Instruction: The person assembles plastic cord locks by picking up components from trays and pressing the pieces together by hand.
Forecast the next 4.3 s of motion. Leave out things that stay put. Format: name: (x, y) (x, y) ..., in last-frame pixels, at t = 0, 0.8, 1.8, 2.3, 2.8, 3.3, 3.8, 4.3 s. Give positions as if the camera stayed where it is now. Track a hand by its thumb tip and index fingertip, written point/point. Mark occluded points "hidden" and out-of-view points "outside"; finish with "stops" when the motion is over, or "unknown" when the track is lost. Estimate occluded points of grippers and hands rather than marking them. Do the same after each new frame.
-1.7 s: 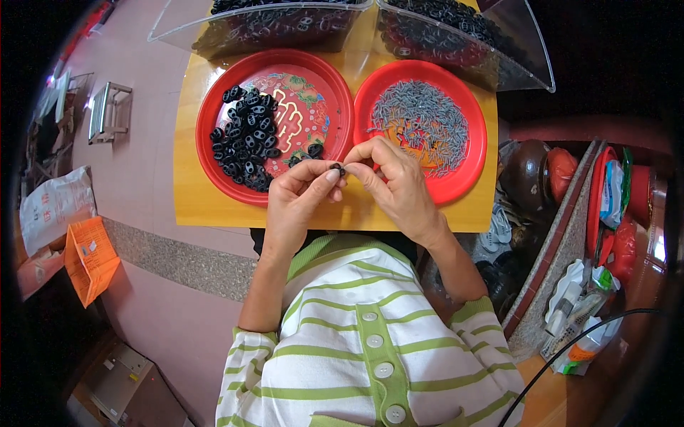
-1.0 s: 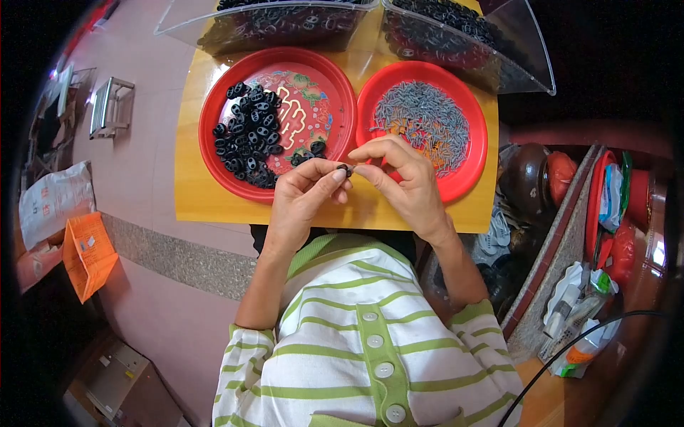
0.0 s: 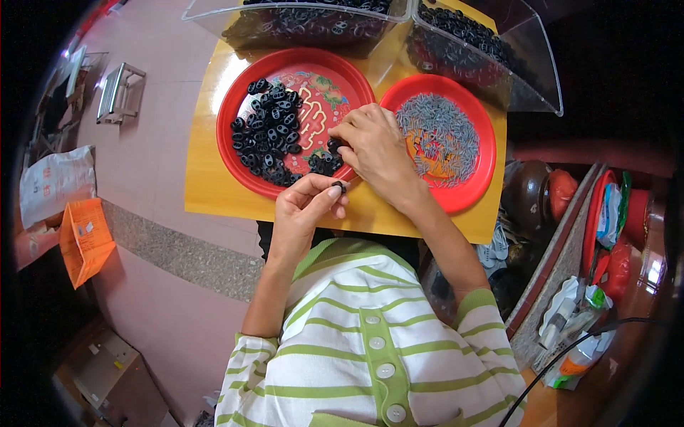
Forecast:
black cord lock plunger: (338, 187) (341, 184) (336, 179) (341, 180) (342, 162) (349, 159) (356, 155) (359, 162)
black oval cord lock body: (335, 144) (325, 132) (340, 128) (341, 127) (366, 142) (370, 151) (368, 154) (366, 160)
left hand: (334, 188)/(341, 186) (338, 187)/(345, 185) (332, 182)/(339, 180) (336, 183)/(343, 181) (338, 166)/(344, 163) unknown
right hand: (343, 148)/(341, 136) (349, 133)/(352, 124) (347, 143)/(350, 136) (348, 128)/(345, 119) (377, 148)/(370, 136) (380, 158)/(373, 143) (379, 160)/(373, 147) (377, 167)/(372, 155)

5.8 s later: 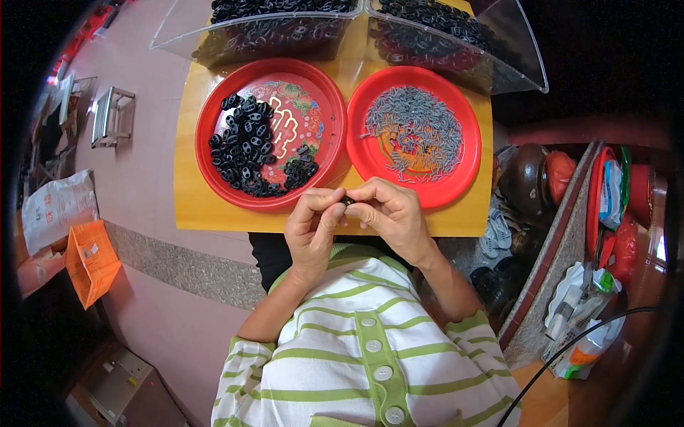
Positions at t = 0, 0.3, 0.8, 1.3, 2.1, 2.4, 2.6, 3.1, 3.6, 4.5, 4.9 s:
black oval cord lock body: (346, 200) (368, 133) hidden hidden hidden hidden hidden hidden hidden hidden hidden
black cord lock plunger: hidden hidden hidden (313, 151) hidden hidden hidden hidden hidden (345, 166) (348, 169)
small metal spring: hidden hidden hidden hidden (382, 155) (382, 150) (381, 153) (382, 150) (382, 150) (360, 167) (357, 168)
left hand: (339, 205)/(341, 192) (318, 166)/(318, 147) (300, 154)/(296, 146) (310, 151)/(303, 149) (376, 158)/(373, 154) (373, 155)/(367, 154) (376, 156)/(373, 149) (373, 156)/(370, 149) (374, 156)/(375, 148) (339, 168)/(341, 159) (344, 175)/(352, 167)
right hand: (352, 207)/(349, 196) (381, 140)/(377, 124) (427, 91)/(427, 87) (371, 137)/(374, 131) (389, 160)/(386, 156) (393, 154)/(392, 150) (393, 155)/(392, 154) (394, 152)/(395, 150) (390, 159)/(392, 154) (374, 172)/(376, 164) (372, 174)/(373, 166)

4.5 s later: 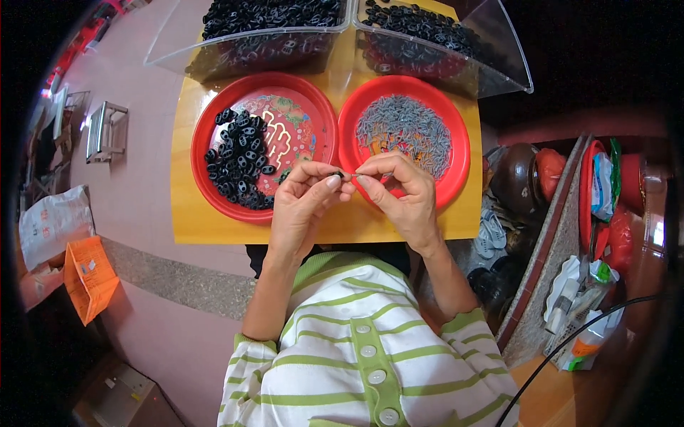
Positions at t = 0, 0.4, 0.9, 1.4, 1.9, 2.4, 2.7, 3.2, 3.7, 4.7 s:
black cord lock plunger: (338, 175) (341, 178) (351, 181) (351, 183) (324, 203) (315, 216) (307, 213) (300, 183) (321, 175) (333, 179)
small metal spring: (353, 175) (350, 176) (357, 177) (356, 182) (330, 201) (323, 214) (315, 211) (307, 181) (328, 174) (340, 177)
black oval cord lock body: (268, 170) (268, 170) (268, 170) (268, 170) (268, 170) (265, 168) (270, 168) (317, 176) (340, 171) (351, 171)
left hand: (332, 177)/(334, 168) (338, 183)/(345, 175) (342, 183)/(354, 180) (345, 187)/(355, 184) (316, 203)/(326, 199) (309, 219)/(318, 210) (300, 215)/(309, 207) (296, 189)/(303, 175) (314, 180)/(324, 173) (329, 183)/(335, 177)
right hand: (367, 180)/(368, 171) (365, 182)/(366, 174) (367, 180)/(366, 175) (363, 186)/(363, 181) (337, 180)/(333, 179) (271, 169)/(274, 158) (279, 171)/(281, 162) (325, 183)/(325, 172) (349, 177)/(345, 164) (359, 180)/(354, 162)

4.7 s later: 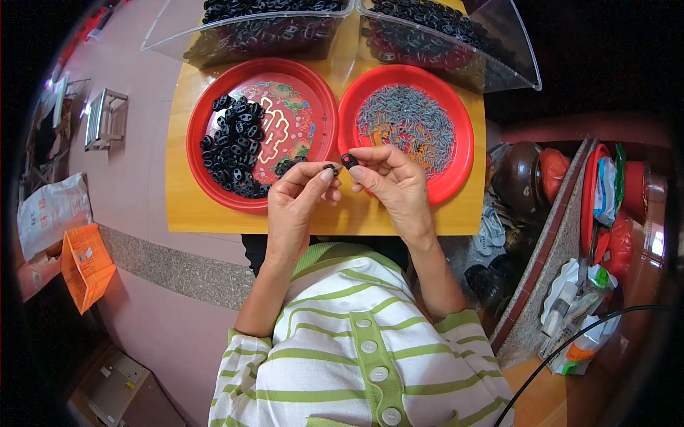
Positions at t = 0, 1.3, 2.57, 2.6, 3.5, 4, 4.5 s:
left hand: (326, 174)/(332, 168) (333, 177)/(337, 168) (335, 173)/(344, 162) (338, 175)/(344, 160) (333, 185)/(329, 161) (285, 177)/(286, 156) (213, 180)/(209, 139)
right hand: (357, 171)/(353, 153) (355, 174)/(352, 160) (353, 182)/(358, 162) (354, 184)/(359, 165) (372, 162)/(371, 149) (443, 75)/(449, 51) (310, 194)/(309, 169)

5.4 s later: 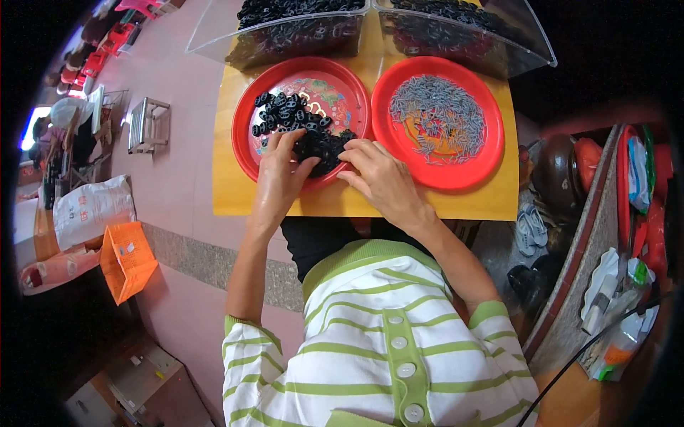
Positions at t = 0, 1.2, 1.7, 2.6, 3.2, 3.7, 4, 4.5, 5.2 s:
black cord lock plunger: hidden (355, 119) (392, 177) (364, 161) (361, 161) (356, 163) (348, 156) (338, 161) (341, 145)
small metal spring: hidden hidden hidden (388, 149) (367, 158) (361, 161) (352, 150) (345, 158) hidden
black oval cord lock body: hidden hidden hidden hidden hidden hidden hidden (328, 115) (348, 132)
left hand: (313, 164)/(303, 135) (352, 131)/(353, 122) (387, 180)/(390, 173) (358, 165)/(368, 155) (353, 164)/(364, 158) (351, 165)/(361, 162) (344, 159)/(354, 156) (333, 163)/(342, 158) (336, 150)/(342, 144)
right hand: (347, 178)/(349, 159) (439, 149)/(439, 142) (402, 130)/(404, 127) (398, 151)/(392, 142) (376, 157)/(370, 150) (368, 158)/(367, 157) (361, 147)/(359, 145) (343, 122)/(334, 113) (360, 131)/(356, 126)

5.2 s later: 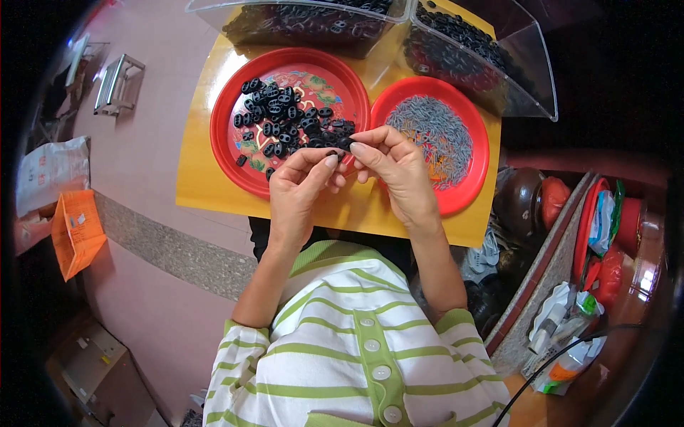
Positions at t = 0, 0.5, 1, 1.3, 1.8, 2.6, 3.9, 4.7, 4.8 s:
black oval cord lock body: (346, 144) (348, 149) (348, 157) (346, 163) (349, 162) (361, 166) hidden hidden hidden
black cord lock plunger: hidden hidden hidden hidden hidden hidden (350, 144) (351, 165) (351, 166)
left hand: (329, 160)/(335, 154) (333, 162)/(339, 156) (339, 168)/(345, 158) (338, 172)/(345, 166) (336, 163)/(344, 156) (351, 167)/(357, 157) (336, 141)/(348, 141) (346, 167)/(351, 159) (345, 168)/(351, 161)
right hand: (360, 147)/(355, 139) (360, 157)/(357, 146) (361, 164)/(357, 155) (356, 171)/(353, 159) (350, 180)/(358, 157) (362, 175)/(364, 164) (396, 144)/(400, 139) (393, 169)/(392, 161) (390, 171)/(389, 162)

